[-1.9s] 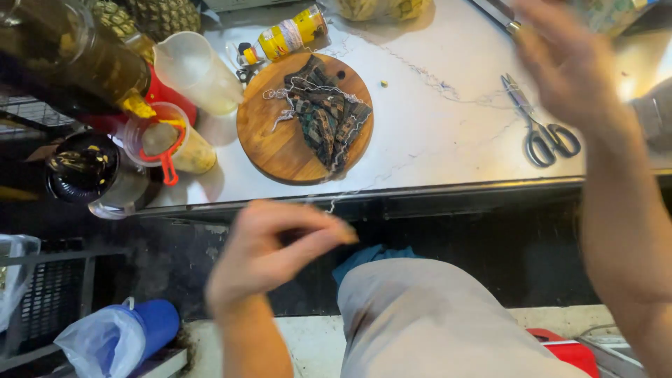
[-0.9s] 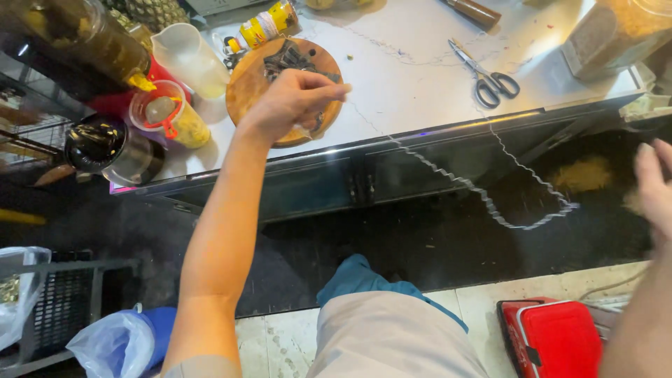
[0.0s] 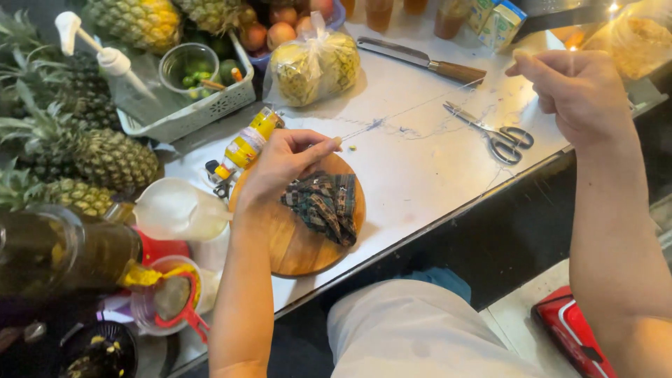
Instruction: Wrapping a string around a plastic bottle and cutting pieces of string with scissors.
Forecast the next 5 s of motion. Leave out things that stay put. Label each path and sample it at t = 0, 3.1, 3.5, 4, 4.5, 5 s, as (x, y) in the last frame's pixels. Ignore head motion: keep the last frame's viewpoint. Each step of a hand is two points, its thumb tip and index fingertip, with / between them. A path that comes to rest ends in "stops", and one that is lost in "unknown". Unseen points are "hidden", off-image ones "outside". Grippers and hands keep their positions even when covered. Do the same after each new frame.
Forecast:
thin white crinkled string: (394, 116) (400, 96) (407, 124) (383, 121) (406, 111) (444, 86)
left hand: (331, 143)/(337, 149) (168, 17)/(151, 15) (305, 213)/(304, 208) (268, 201)/(269, 203) (315, 170)/(307, 162) (451, 94)/(454, 91)
right hand: (520, 62)/(516, 69) (445, 108)/(437, 119) (510, 41)/(499, 49) (475, 55)/(476, 53) (461, 52)/(459, 54) (438, 70)/(438, 71)

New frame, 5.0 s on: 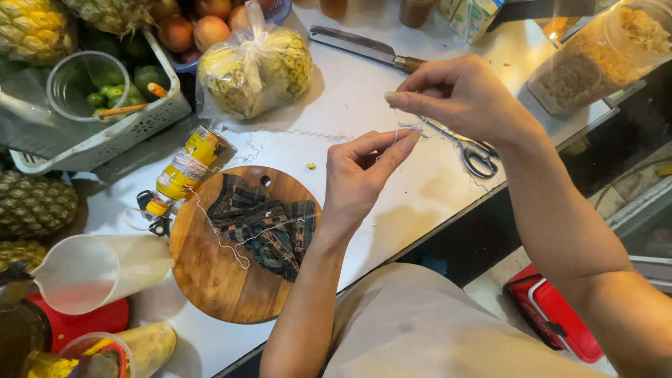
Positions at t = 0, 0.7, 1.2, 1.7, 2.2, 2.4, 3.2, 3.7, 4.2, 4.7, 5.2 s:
thin white crinkled string: (404, 127) (390, 159) (382, 166) (383, 171) (372, 165) (369, 165) (347, 174) (367, 159) (365, 158) (368, 166) (371, 167)
left hand: (411, 145)/(416, 136) (397, 180)/(407, 169) (389, 186)/(404, 182) (373, 195)/(392, 196) (343, 198)/(362, 205) (338, 197)/(359, 204) (317, 180)/(291, 216) (330, 157)/(332, 168) (370, 174)/(359, 155) (361, 179)/(375, 170) (370, 185)/(382, 175)
right hand: (397, 104)/(398, 103) (406, 148)/(384, 148) (401, 138)/(379, 157) (401, 161)/(392, 156) (394, 148)/(394, 142) (394, 146)/(389, 142) (373, 160)/(374, 158) (384, 144)/(377, 151) (372, 145)/(371, 156) (373, 139)/(375, 154) (370, 145)/(376, 160)

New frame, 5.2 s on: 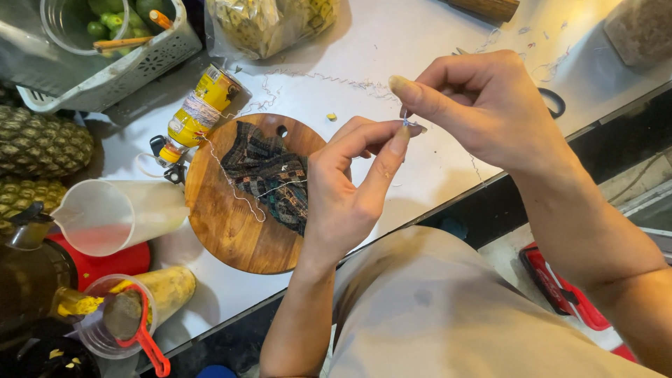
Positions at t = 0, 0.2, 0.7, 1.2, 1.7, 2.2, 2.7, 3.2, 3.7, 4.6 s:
thin white crinkled string: (405, 123) (404, 125) (409, 129) (414, 133) (415, 130) (415, 135) (409, 136) (404, 137) (395, 120) (397, 95)
left hand: (404, 146)/(418, 134) (402, 148)/(414, 133) (403, 151)/(413, 141) (401, 154)/(419, 148) (399, 128)/(408, 143) (386, 134)/(393, 154) (385, 124)/(392, 147) (383, 126)/(391, 152) (370, 111)/(396, 115) (341, 108)/(343, 134)
right hand: (406, 95)/(411, 114) (420, 102)/(415, 87) (418, 124)/(422, 121) (424, 116)/(425, 118) (420, 115)/(424, 116) (423, 106)/(437, 107) (433, 113)/(418, 111) (419, 118)/(416, 116) (427, 109)/(410, 118) (486, 48)/(465, 72)

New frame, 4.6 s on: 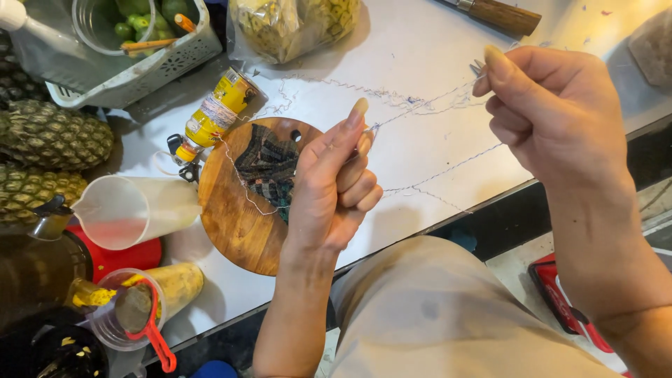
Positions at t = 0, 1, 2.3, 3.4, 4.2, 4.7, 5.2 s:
thin white crinkled string: (410, 111) (425, 102) (393, 115) (410, 105) (408, 104) (321, 204) (384, 169)
left hand: (353, 122)/(355, 147) (361, 118)/(387, 134) (370, 97)/(387, 94) (395, 101)/(406, 108) (393, 92)/(403, 93) (421, 88)/(431, 71) (319, 64)/(334, 46)
right hand: (502, 69)/(479, 91) (541, 15)/(527, 31) (403, 100)/(400, 102) (432, 91)/(425, 89) (425, 84)/(419, 84) (434, 69)/(434, 57) (507, 19)/(497, 6)

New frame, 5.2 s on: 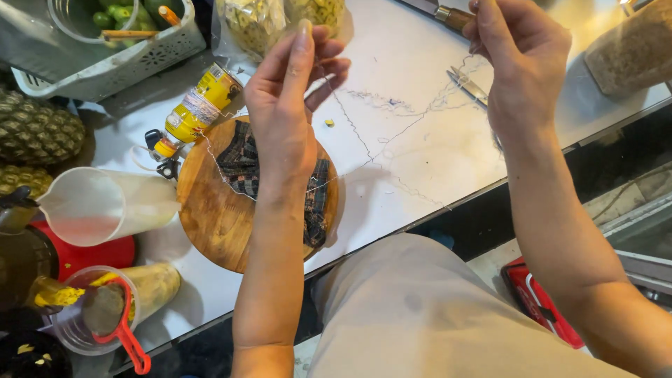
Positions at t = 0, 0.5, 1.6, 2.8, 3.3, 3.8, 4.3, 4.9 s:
thin white crinkled string: (371, 158) (375, 155) (308, 187) (417, 88) (391, 80) (360, 77) (385, 85) (384, 99)
left hand: (311, 50)/(325, 35) (293, 61)/(303, 53) (417, 69)/(422, 42) (393, 57)/(396, 23) (392, 77)/(398, 63) (359, 90)/(363, 74) (383, 99)/(388, 86) (388, 109)/(394, 94)
right hand: (483, 19)/(475, 7) (517, 8)/(509, 11) (421, 50)/(426, 43) (435, 31)/(422, 43) (407, 37)/(394, 50) (386, 63)/(371, 59) (389, 61)/(388, 67) (399, 102)/(395, 88)

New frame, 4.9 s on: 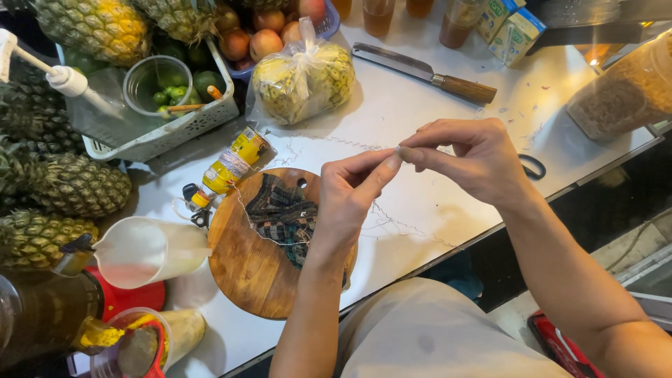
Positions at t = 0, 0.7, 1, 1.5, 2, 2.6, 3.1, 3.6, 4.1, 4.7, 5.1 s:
thin white crinkled string: (397, 151) (403, 160) (414, 156) (419, 162) (421, 173) (428, 162) (417, 152) (434, 154) (442, 162) (416, 185) (413, 186)
left hand: (401, 159)/(405, 147) (407, 178)/(414, 170) (409, 167)/(415, 159) (415, 155)/(412, 162) (434, 141)/(418, 154) (425, 166)/(428, 154) (408, 153)/(418, 139) (415, 134)/(435, 117) (430, 141)/(437, 125) (411, 135)/(426, 134) (418, 140)/(423, 131)
right hand: (410, 153)/(405, 142) (421, 166)/(414, 163) (422, 146)/(413, 149) (434, 144)/(428, 143) (430, 162)/(427, 166) (429, 142)/(422, 100) (423, 139)/(415, 89) (449, 113)/(434, 48) (447, 121)/(428, 53) (436, 128)/(441, 39) (437, 131)/(433, 70)

